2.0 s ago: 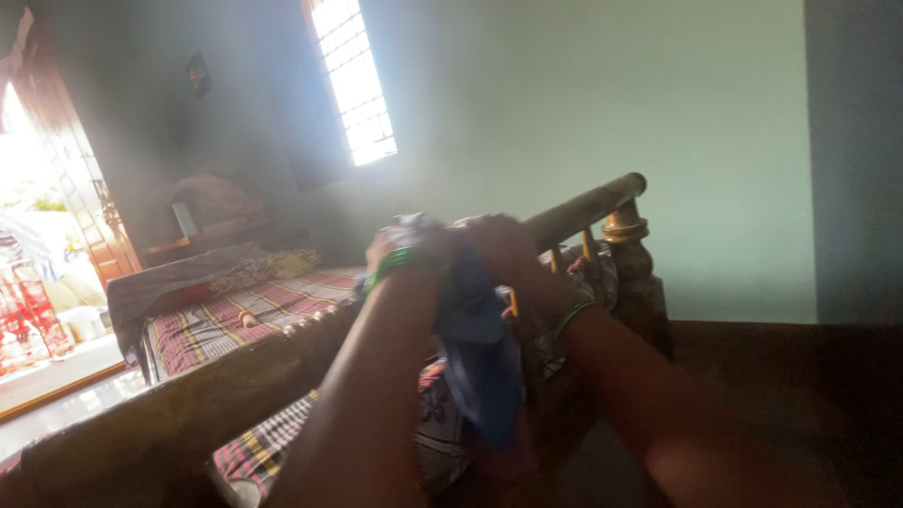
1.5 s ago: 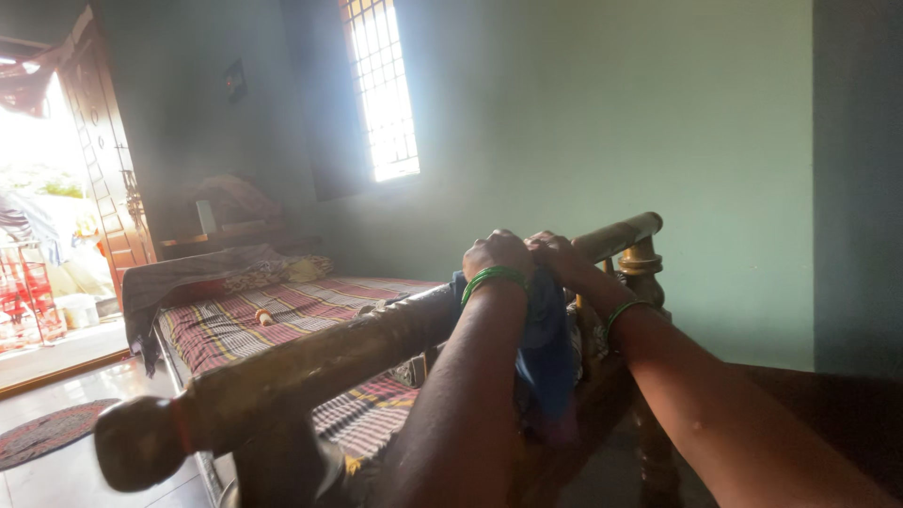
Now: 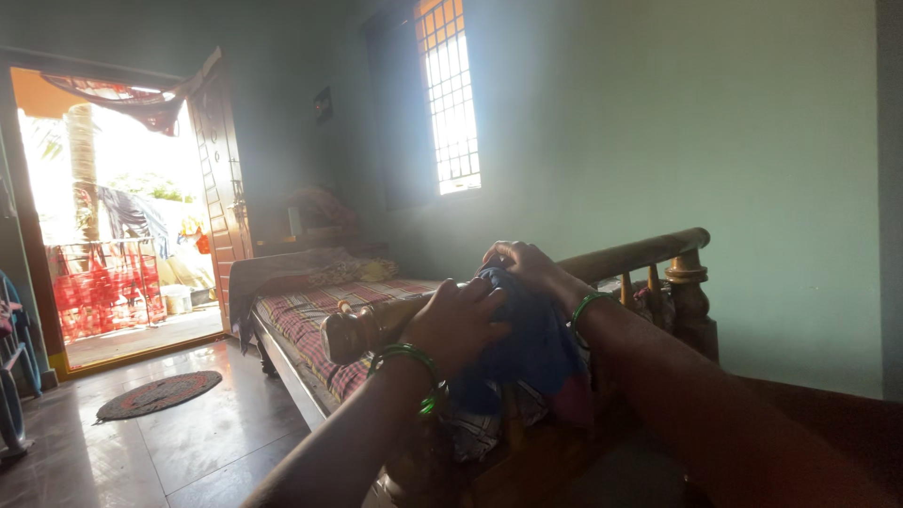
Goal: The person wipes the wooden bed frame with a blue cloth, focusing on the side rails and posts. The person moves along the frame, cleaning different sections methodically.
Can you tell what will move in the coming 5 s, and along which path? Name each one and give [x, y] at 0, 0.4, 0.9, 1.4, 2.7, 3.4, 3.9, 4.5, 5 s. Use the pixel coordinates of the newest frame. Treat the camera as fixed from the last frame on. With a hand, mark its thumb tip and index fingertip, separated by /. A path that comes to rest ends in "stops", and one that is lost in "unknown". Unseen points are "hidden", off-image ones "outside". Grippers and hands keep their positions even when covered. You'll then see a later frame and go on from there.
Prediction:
blue cloth: [529, 346] [438, 266] [488, 312] [438, 265] [608, 303] [716, 274] [699, 272] [649, 308] [534, 330]
left hand: [485, 351]/[506, 322] [357, 237]/[353, 245] [398, 239]/[373, 231] [384, 242]/[342, 222] [604, 283]/[588, 258] [675, 252]/[663, 247] [678, 267]/[665, 256] [614, 282]/[603, 265] [500, 325]/[490, 292]
right hand: [487, 275]/[487, 264] [499, 261]/[499, 250] [525, 255]/[535, 253] [568, 145]/[553, 145] [599, 294]/[586, 250] [678, 273]/[687, 246] [679, 251]/[693, 241] [614, 284]/[604, 255] [515, 323]/[502, 284]

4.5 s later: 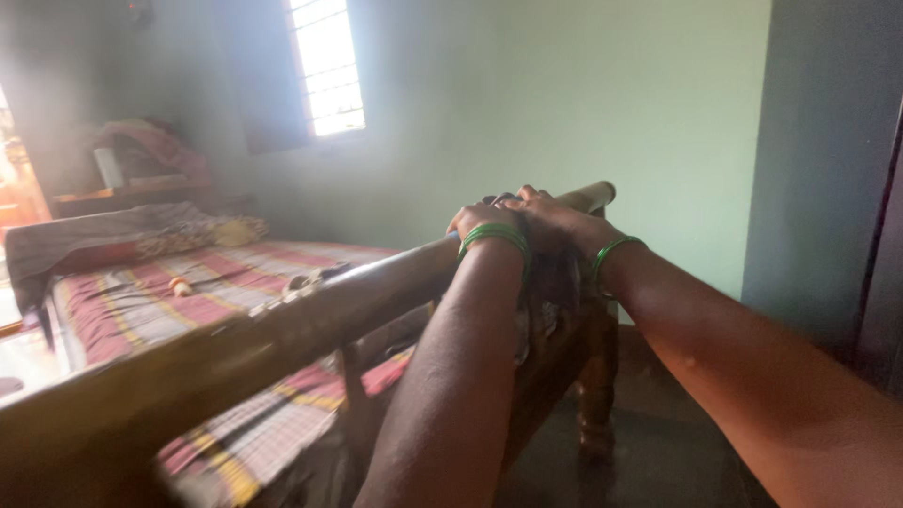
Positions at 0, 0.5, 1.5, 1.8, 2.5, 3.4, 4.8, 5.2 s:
blue cloth: [550, 275] [393, 339] [400, 303] [514, 271] [577, 228] [515, 269] [251, 429] outside
left hand: [510, 247]/[498, 223] [324, 349]/[316, 287] [376, 336]/[348, 279] [484, 260]/[467, 231] [566, 211]/[551, 201] [505, 252]/[497, 212] outside/[169, 477] outside
right hand: [511, 246]/[500, 209] [367, 328]/[349, 266] [398, 281]/[383, 225] [493, 268]/[476, 212] [561, 197]/[554, 179] [496, 247]/[480, 208] outside/[305, 442] outside

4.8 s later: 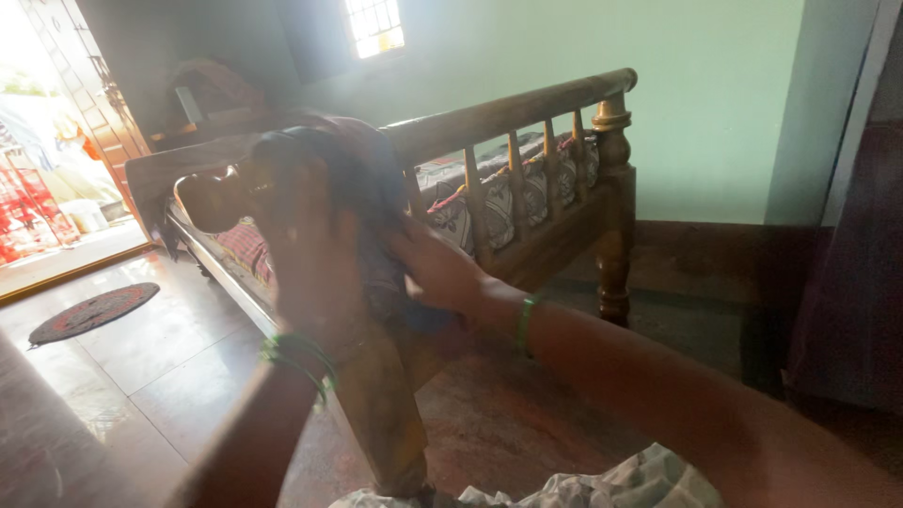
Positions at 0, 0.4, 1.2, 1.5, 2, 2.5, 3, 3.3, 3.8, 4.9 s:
blue cloth: [367, 212] [549, 390] [425, 235] [417, 243] [478, 339] [436, 257] [426, 295] [464, 337] [506, 236] [490, 297]
left hand: [347, 234]/[340, 211] [484, 381]/[470, 359] [389, 215]/[371, 194] [399, 227]/[389, 206] [438, 307]/[432, 284] [401, 215]/[389, 201] [451, 301]/[430, 269] [460, 335]/[448, 298] [470, 214]/[455, 182] [466, 192]/[441, 191]
right hand: [422, 277]/[391, 238] [570, 352]/[575, 355] [413, 187]/[424, 159] [418, 217]/[421, 207] [468, 310]/[461, 292] [409, 194]/[413, 169] [451, 290]/[446, 267] [470, 316]/[461, 305] [508, 195]/[501, 179] [518, 299]/[514, 280]

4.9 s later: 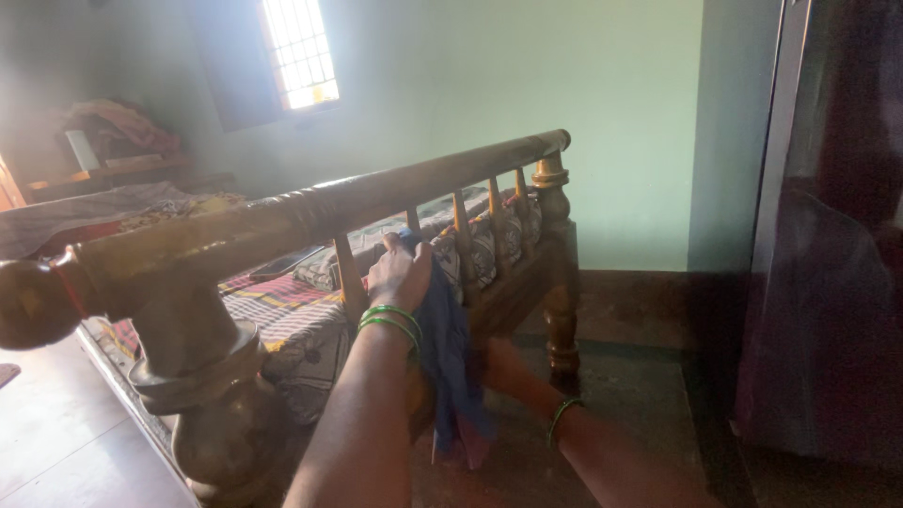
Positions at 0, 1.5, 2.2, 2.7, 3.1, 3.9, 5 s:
blue cloth: [449, 360] [429, 254] [452, 319] [466, 387] [432, 401] [430, 404] [431, 410]
left hand: [419, 246]/[391, 245] [400, 232]/[396, 237] [433, 306]/[427, 288] [417, 360]/[407, 351] [391, 388]/[371, 359] [402, 402]/[384, 369] [396, 398]/[389, 377]
right hand: [479, 359]/[473, 337] [437, 213]/[438, 189] [473, 332]/[461, 310] [464, 321]/[465, 302] [443, 353]/[433, 339] [441, 342]/[432, 324] [456, 351]/[456, 344]

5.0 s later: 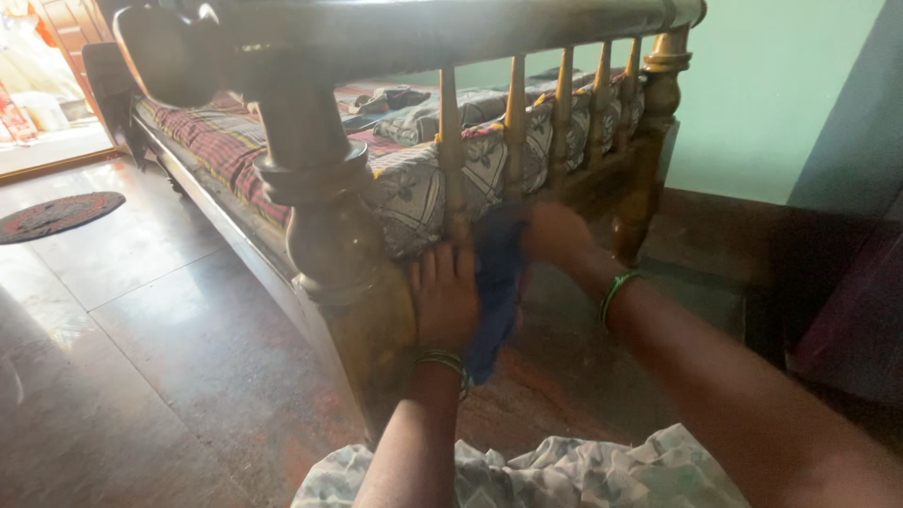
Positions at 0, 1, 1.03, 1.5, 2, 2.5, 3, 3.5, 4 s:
blue cloth: [497, 289] [500, 297] [501, 301] [442, 268] [437, 273] [452, 295] [477, 322] [522, 302] [478, 307]
left hand: [468, 269]/[463, 248] [472, 275]/[468, 253] [473, 278]/[471, 254] [465, 328]/[469, 294] [463, 327]/[461, 291] [458, 326]/[456, 287] [461, 322]/[465, 294] [457, 222]/[461, 209] [439, 166]/[418, 136]
right hand: [527, 239]/[526, 232] [521, 266]/[490, 243] [521, 264]/[491, 241] [462, 307]/[444, 259] [437, 292]/[407, 261] [458, 266]/[438, 240] [486, 309]/[464, 266] [533, 211]/[513, 188] [467, 230]/[473, 182]

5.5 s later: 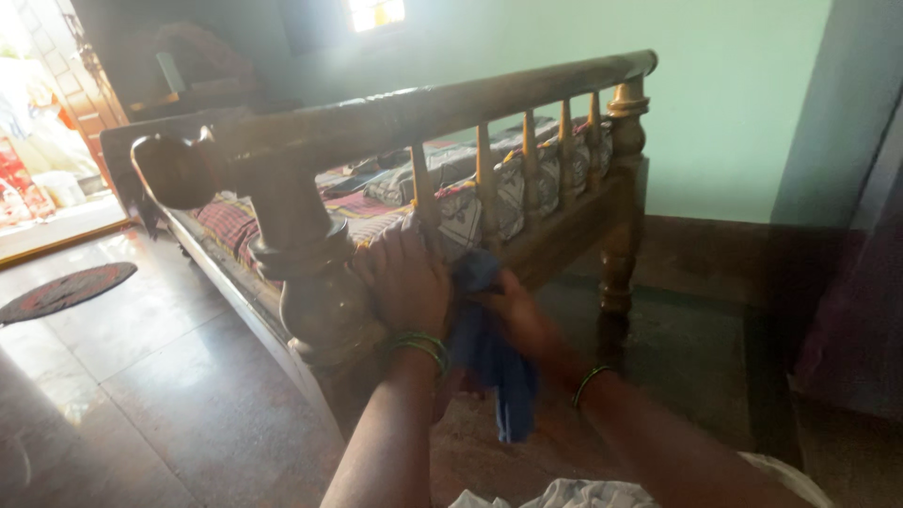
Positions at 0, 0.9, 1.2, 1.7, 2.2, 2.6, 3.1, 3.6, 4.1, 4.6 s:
blue cloth: [491, 343] [526, 259] [528, 309] [508, 354] [567, 294] [540, 311] [524, 318] [515, 325] [514, 319] [509, 333]
left hand: [433, 252]/[412, 229] [485, 229]/[467, 192] [484, 227]/[469, 196] [490, 226]/[470, 194] [487, 227]/[472, 190] [545, 343]/[518, 288] [475, 268]/[477, 258] [487, 251]/[482, 221] [501, 275]/[501, 255] [506, 291]/[510, 283]
right hand: [489, 309]/[484, 302] [513, 288]/[504, 250] [525, 277]/[546, 246] [495, 318]/[501, 279] [513, 274]/[525, 260] [551, 256]/[556, 236] [589, 227]/[588, 223] [504, 268]/[519, 229] [513, 275]/[524, 241] [535, 268]/[541, 246]

